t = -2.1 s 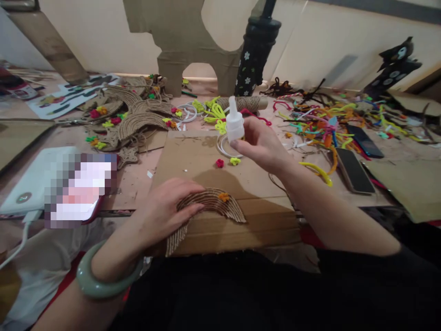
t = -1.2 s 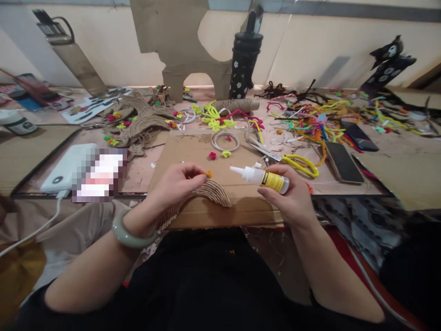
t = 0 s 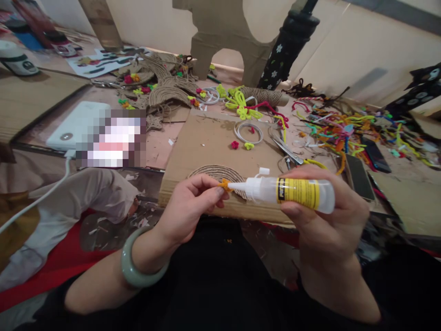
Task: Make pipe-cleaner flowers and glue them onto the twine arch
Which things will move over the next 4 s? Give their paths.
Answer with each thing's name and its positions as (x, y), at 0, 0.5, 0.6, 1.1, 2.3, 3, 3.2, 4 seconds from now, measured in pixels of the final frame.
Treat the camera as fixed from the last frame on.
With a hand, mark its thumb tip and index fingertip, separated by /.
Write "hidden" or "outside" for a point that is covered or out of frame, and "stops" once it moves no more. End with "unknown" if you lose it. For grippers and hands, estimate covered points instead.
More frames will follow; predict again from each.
glue bottle with yellow label: (289, 192) (290, 195) (290, 195) (293, 190) (296, 186) (299, 192) stops
orange pipe-cleaner flower: (225, 185) (227, 185) (227, 186) (229, 189) (232, 190) (235, 193) stops
left hand: (226, 189)/(222, 193) (229, 190)/(225, 193) (229, 190)/(225, 194) (232, 194)/(228, 196) (238, 197)/(229, 198) (241, 199)/(234, 199) stops
right hand: (277, 201)/(283, 182) (271, 203)/(285, 189) (274, 202)/(284, 189) (273, 205)/(284, 175) (285, 197)/(285, 175) (290, 201)/(286, 184) stops

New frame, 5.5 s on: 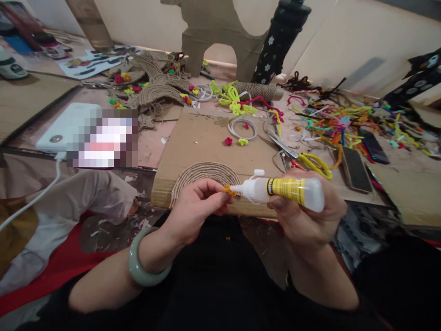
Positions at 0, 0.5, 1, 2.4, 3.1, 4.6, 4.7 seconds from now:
glue bottle with yellow label: (281, 191) (284, 192) hidden (300, 180) (326, 166) stops
orange pipe-cleaner flower: (228, 189) (230, 191) (230, 190) (233, 178) (220, 149) (242, 180) (242, 180)
left hand: (233, 194)/(227, 196) (234, 194)/(228, 197) (232, 195)/(227, 197) (237, 184)/(230, 185) (222, 155)/(217, 153) (235, 184)/(232, 186) (235, 184)/(232, 186)

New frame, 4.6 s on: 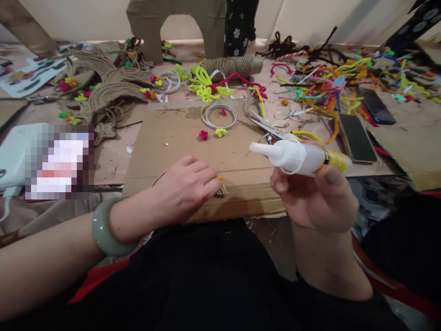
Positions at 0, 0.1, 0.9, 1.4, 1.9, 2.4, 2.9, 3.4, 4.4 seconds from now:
glue bottle with yellow label: (307, 158) (304, 158) (316, 148) (415, 130) (334, 141) (326, 129) (271, 137) (254, 152) (303, 130)
pink pipe-cleaner flower: (203, 135) (203, 135) (203, 135) (203, 135) (205, 135) (210, 134) (199, 148) (190, 158) (199, 163)
left hand: (211, 187)/(211, 189) (211, 187)/(211, 188) (212, 187)/(211, 187) (202, 164)/(198, 167) (205, 139)/(203, 141) (209, 135)/(205, 140) (196, 146)/(191, 153) (185, 154)/(181, 165) (196, 164)/(191, 170)
right hand: (327, 165)/(303, 150) (324, 165)/(302, 149) (342, 155)/(314, 139) outside/(415, 125) (365, 147)/(327, 135) (342, 138)/(326, 121) (258, 154)/(268, 123) (233, 168)/(247, 138) (300, 145)/(295, 126)

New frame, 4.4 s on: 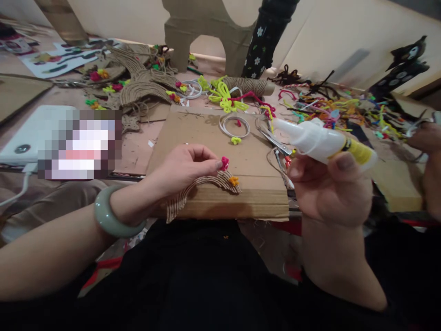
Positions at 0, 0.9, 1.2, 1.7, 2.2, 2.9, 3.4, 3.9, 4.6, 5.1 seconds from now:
glue bottle with yellow label: (332, 146) (320, 168) (319, 167) (319, 166) (322, 166) (319, 159) (316, 163) (292, 174) (273, 186) (275, 185)
pink pipe-cleaner flower: (225, 164) (230, 174) stops
neon yellow pipe-cleaner flower: (236, 140) (236, 140) (236, 140) (236, 140) (236, 140) (236, 142) (243, 141) (228, 175) (212, 180) (215, 175)
left hand: (226, 163)/(219, 168) (228, 177)/(224, 182) (229, 178)/(226, 183) (225, 183)/(230, 182) (227, 179)/(231, 178) (235, 141)/(234, 143) (238, 142)/(240, 141) (221, 174)/(222, 173) (206, 179)/(205, 178) (219, 175)/(204, 174)
right hand: (333, 156)/(322, 143) (324, 174)/(320, 159) (322, 173)/(320, 158) (321, 172)/(322, 158) (327, 173)/(325, 158) (324, 164)/(320, 158) (320, 168)/(317, 157) (290, 181)/(290, 167) (266, 198)/(268, 175) (268, 196)/(270, 174)

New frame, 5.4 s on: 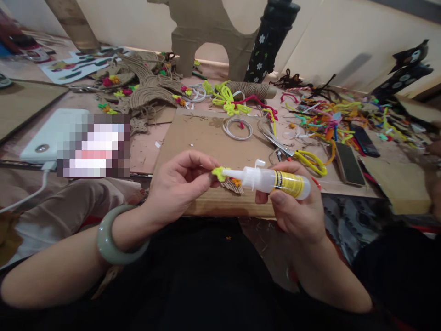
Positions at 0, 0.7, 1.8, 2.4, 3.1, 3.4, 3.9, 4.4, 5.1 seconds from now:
glue bottle with yellow label: (276, 182) (271, 184) (278, 187) (278, 187) (281, 183) (279, 184) (282, 185) (288, 187) (283, 187)
neon yellow pipe-cleaner flower: (218, 173) (218, 168) (219, 177) (221, 179) (223, 182) stops
left hand: (220, 174)/(212, 169) (223, 175)/(219, 173) (221, 179)/(216, 181) (222, 180)/(217, 183) (224, 183)/(218, 187) stops
right hand: (269, 193)/(271, 173) (263, 196)/(267, 175) (262, 195)/(272, 179) (259, 196)/(270, 183) (261, 196)/(270, 169) (265, 195)/(271, 172) (269, 193)/(274, 175) (278, 195)/(280, 178) (271, 195)/(280, 179)

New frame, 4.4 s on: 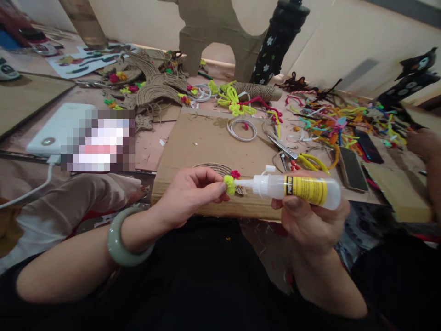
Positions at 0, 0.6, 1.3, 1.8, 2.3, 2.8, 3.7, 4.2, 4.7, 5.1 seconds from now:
glue bottle with yellow label: (296, 189) (290, 190) (294, 191) (285, 191) (323, 195) (333, 197) (335, 184) (334, 177) (336, 143) (254, 107)
neon yellow pipe-cleaner flower: (229, 185) (228, 185) (229, 185) (229, 181) (234, 176) (230, 178) stops
left hand: (230, 184)/(224, 189) (229, 185)/(225, 189) (231, 186)/(226, 190) (229, 184)/(226, 188) (231, 182)/(230, 184) (231, 187)/(230, 188) (227, 186)/(232, 183) (173, 168)/(177, 170) (170, 169)/(174, 170) (182, 173)/(183, 176)
right hand: (284, 197)/(287, 180) (277, 197)/(288, 181) (281, 198)/(287, 184) (280, 199)/(282, 180) (316, 200)/(315, 186) (325, 202)/(327, 188) (350, 195)/(326, 181) (335, 186)/(324, 174) (315, 155)/(328, 146) (250, 117)/(254, 106)

